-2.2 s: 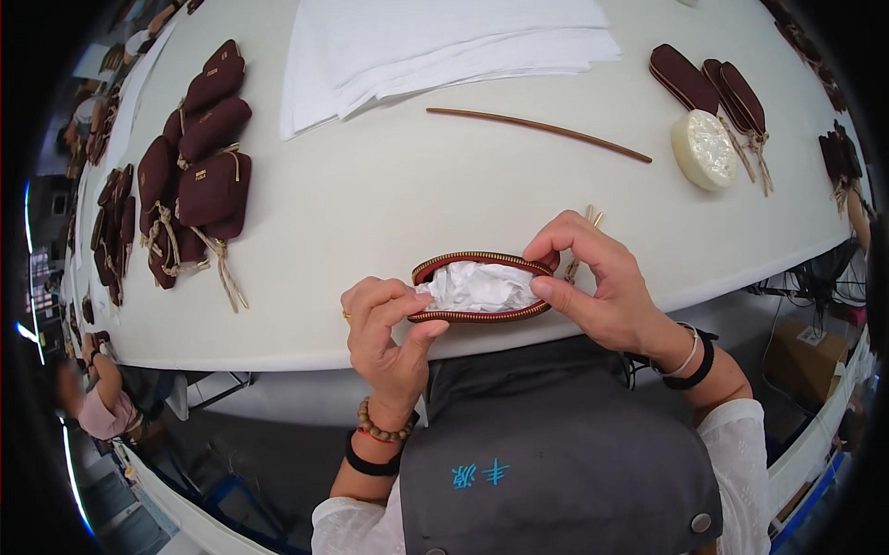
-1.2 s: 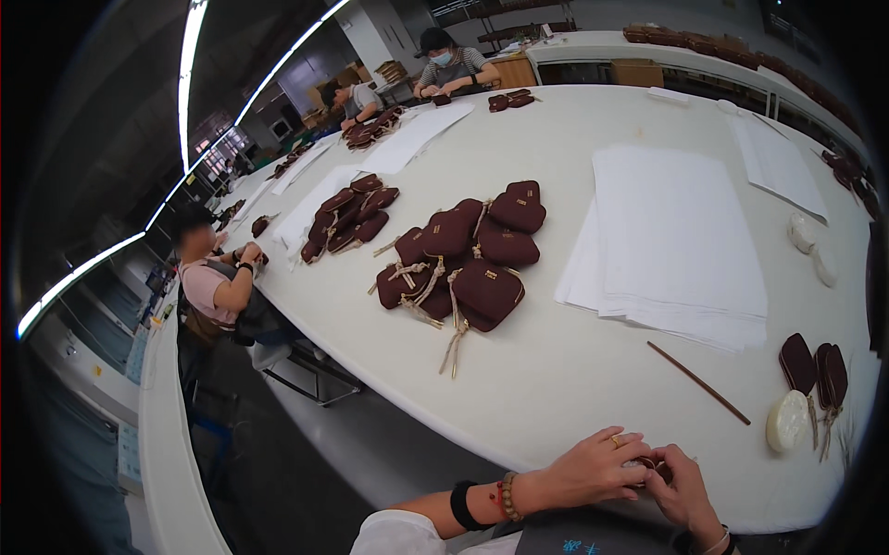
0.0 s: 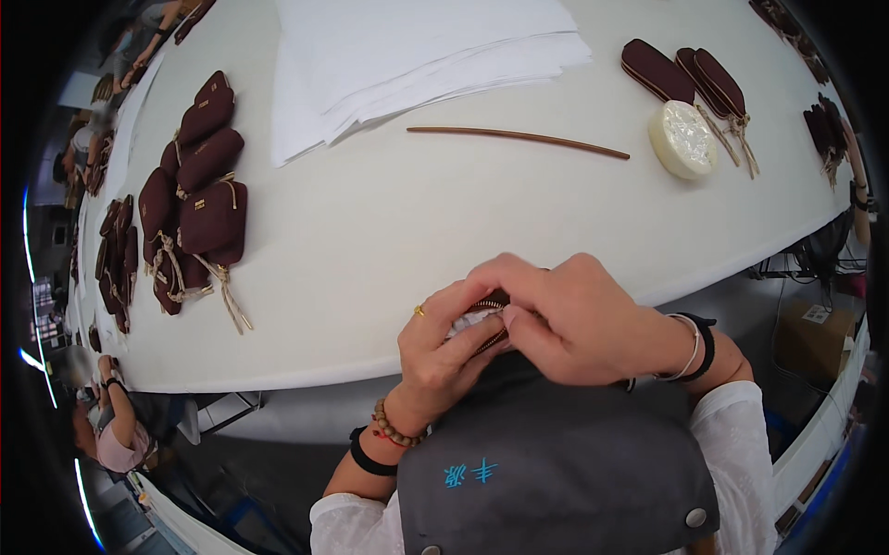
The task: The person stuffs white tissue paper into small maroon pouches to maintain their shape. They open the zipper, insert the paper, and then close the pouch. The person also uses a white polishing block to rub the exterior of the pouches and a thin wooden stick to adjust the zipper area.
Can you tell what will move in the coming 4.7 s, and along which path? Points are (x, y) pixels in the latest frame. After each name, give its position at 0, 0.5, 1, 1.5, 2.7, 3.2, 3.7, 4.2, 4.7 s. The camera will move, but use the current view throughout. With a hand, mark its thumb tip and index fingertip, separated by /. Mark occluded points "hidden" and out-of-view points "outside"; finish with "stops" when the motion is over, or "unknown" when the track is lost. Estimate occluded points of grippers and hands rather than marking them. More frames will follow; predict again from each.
maroon zip pouch: (486, 316) (511, 297) (506, 304) (488, 300) (511, 294) (516, 257) (470, 284) (479, 276) (509, 244)
left hand: (507, 332)/(502, 309) (527, 323)/(500, 274) (542, 304)/(510, 252) (511, 297)/(486, 248) (543, 313)/(504, 276) (542, 294)/(554, 248) (421, 249)/(410, 214) (462, 287)/(428, 223) (443, 299)/(431, 263)
right hand: (518, 321)/(484, 296) (511, 327)/(466, 293) (494, 305)/(459, 285) (495, 287)/(463, 273) (568, 246)/(551, 233) (515, 321)/(487, 285) (532, 286)/(517, 244) (508, 297)/(493, 237) (568, 271)/(523, 246)

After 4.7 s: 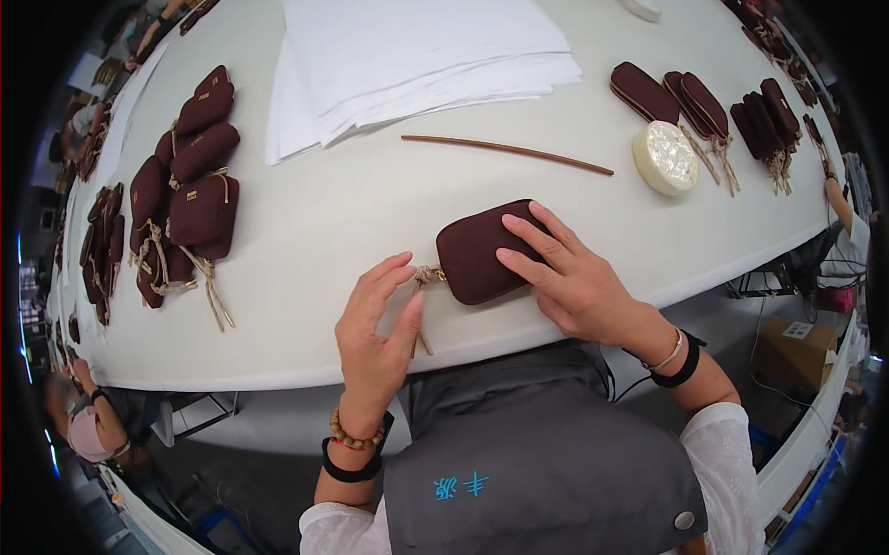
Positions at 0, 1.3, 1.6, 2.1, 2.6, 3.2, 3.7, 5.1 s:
maroon zip pouch: (492, 253) (491, 269) (492, 270) (487, 254) (481, 262) (481, 262) (470, 259) (467, 260)
round white polishing block: (664, 158) (664, 158) (664, 158) (654, 150) (605, 154) (458, 225) (495, 257) (502, 263)
left hand: (426, 304)/(415, 267) (481, 322)/(459, 290) (495, 329)/(465, 289) (505, 321)/(430, 227) (484, 332)/(406, 251) (464, 339)/(400, 265) (467, 326)/(419, 251) (448, 326)/(441, 267)
right hand: (548, 281)/(505, 254) (524, 274)/(512, 212) (494, 273)/(493, 225) (637, 174)/(653, 120) (589, 199)/(592, 83) (458, 262)/(428, 178) (491, 302)/(470, 215) (503, 298)/(493, 197)

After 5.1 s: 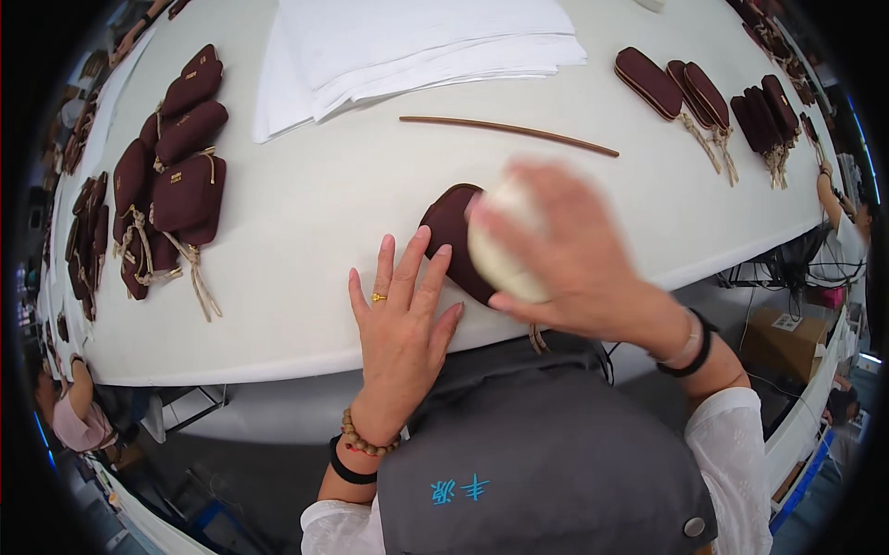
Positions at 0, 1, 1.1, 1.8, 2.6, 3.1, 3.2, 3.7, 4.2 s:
maroon zip pouch: (465, 241) (479, 259) (480, 258) (482, 260) (462, 242) (462, 251) (459, 253) (457, 283) (445, 276)
round white polishing block: (508, 243) (577, 136) (598, 130) (649, 132) stops
left hand: (447, 310)/(440, 249) (495, 338)/(508, 255) (495, 335)/(509, 254) (437, 240)/(417, 203) (407, 250)/(382, 200) (405, 260)/(395, 215) (408, 264)/(394, 219) (395, 266)/(398, 242) (388, 269)/(375, 210)
right hand: (508, 280)/(502, 173) (560, 173)/(562, 102) (585, 154)/(594, 88) (523, 248)/(497, 222) (504, 286)/(500, 205) (518, 252)/(493, 214) (513, 253)/(490, 210) (540, 226)/(470, 220) (509, 303)/(464, 228)

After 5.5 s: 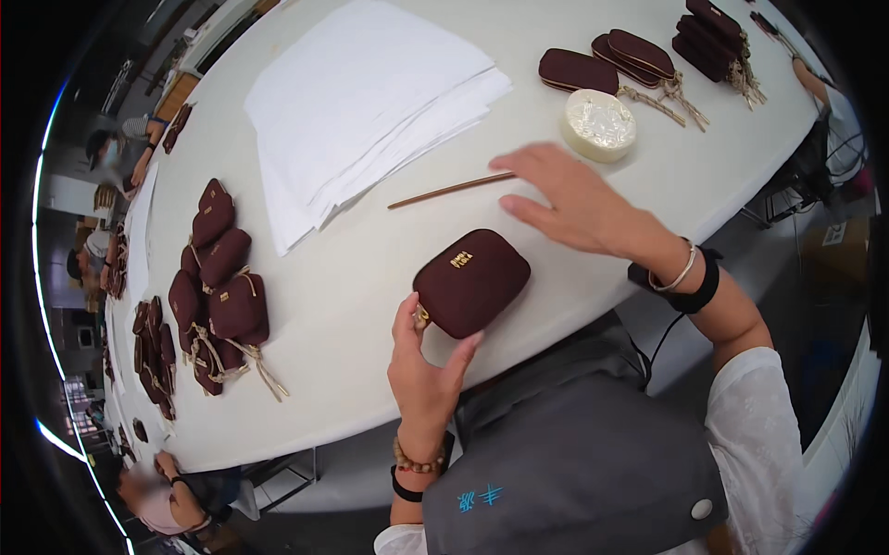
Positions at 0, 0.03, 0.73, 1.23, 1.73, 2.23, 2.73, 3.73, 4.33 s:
maroon zip pouch: (471, 283) (467, 278) (471, 281) (471, 280) (482, 276) (440, 283) (446, 285) (214, 294) (215, 291)
round white polishing block: (599, 125) (599, 125) (506, 263) (525, 275) (524, 223) (619, 120) stops
left hand: (474, 335)/(417, 294) (469, 330)/(415, 296) (458, 340)/(440, 310) (479, 342)/(456, 307) (502, 324)/(465, 286) (373, 315)/(443, 304) (469, 330)/(416, 284) (250, 313)/(217, 294) (242, 307)/(188, 304)
right hand: (515, 192)/(503, 162) (525, 180)/(514, 133) (519, 321)/(470, 218) (542, 323)/(496, 266) (539, 265)/(502, 184) (527, 246)/(513, 182) (458, 286)/(451, 224) (604, 163)/(580, 115) (561, 195)/(545, 175)

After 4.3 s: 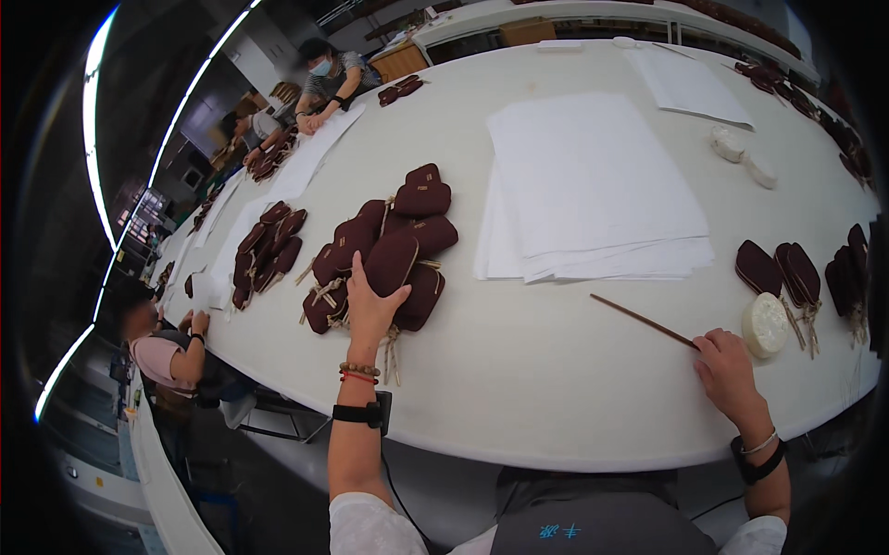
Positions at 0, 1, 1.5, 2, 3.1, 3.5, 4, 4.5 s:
maroon zip pouch: (390, 261) (373, 248) stops
thin wooden stick: (656, 326) (691, 323) (691, 323) (691, 323) (691, 323) (691, 323) (710, 304) (720, 322)
maroon zip pouch: (758, 269) (758, 268) (781, 236) (605, 413) (615, 401) (602, 415) (592, 429) (589, 423)
left hand: (405, 291)/(356, 251) (382, 340)/(355, 307) (482, 397)/(479, 373) (573, 433)/(583, 421) (602, 429)/(609, 406) (604, 434)/(615, 420) (587, 415)/(585, 429) (589, 421)/(594, 430)
right hand: (701, 364)/(700, 344) (758, 290)/(767, 258) (794, 231)/(792, 221) (622, 400)/(619, 392) (626, 408)/(635, 399) (622, 444)/(615, 416) (722, 327)/(716, 309) (613, 221)/(613, 205)

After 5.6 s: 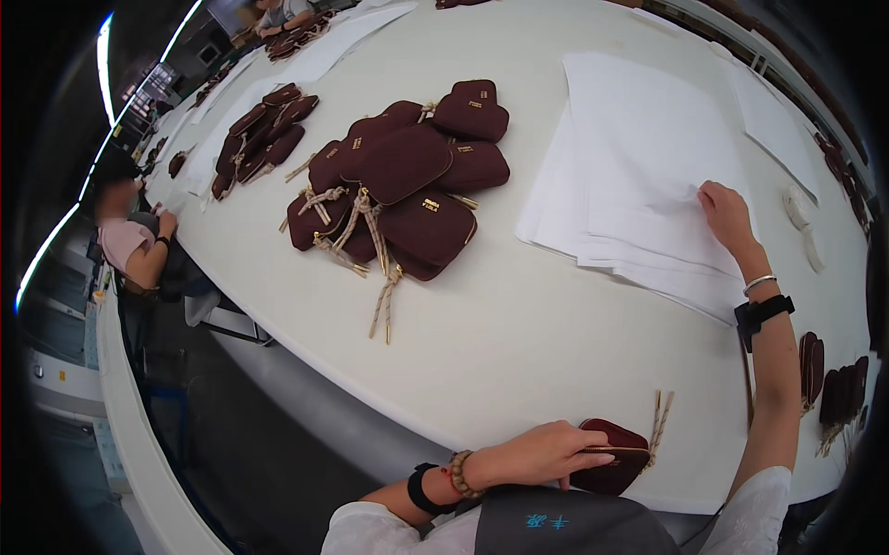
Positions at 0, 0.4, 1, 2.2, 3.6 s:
maroon zip pouch: (610, 456) (607, 459) (608, 471) (577, 503) (575, 496)
white tissue paper sheet: (653, 155) (677, 228) (710, 313) (692, 404) (683, 413)
left hand: (608, 459)/(607, 458) (609, 458)/(598, 461) (599, 483)/(610, 465) (581, 492)/(596, 477) (591, 491)/(595, 489)
right hand: (703, 191)/(707, 193) (628, 362)/(601, 315) (690, 391)/(698, 374) (605, 511)/(593, 487) (614, 477)/(590, 470)

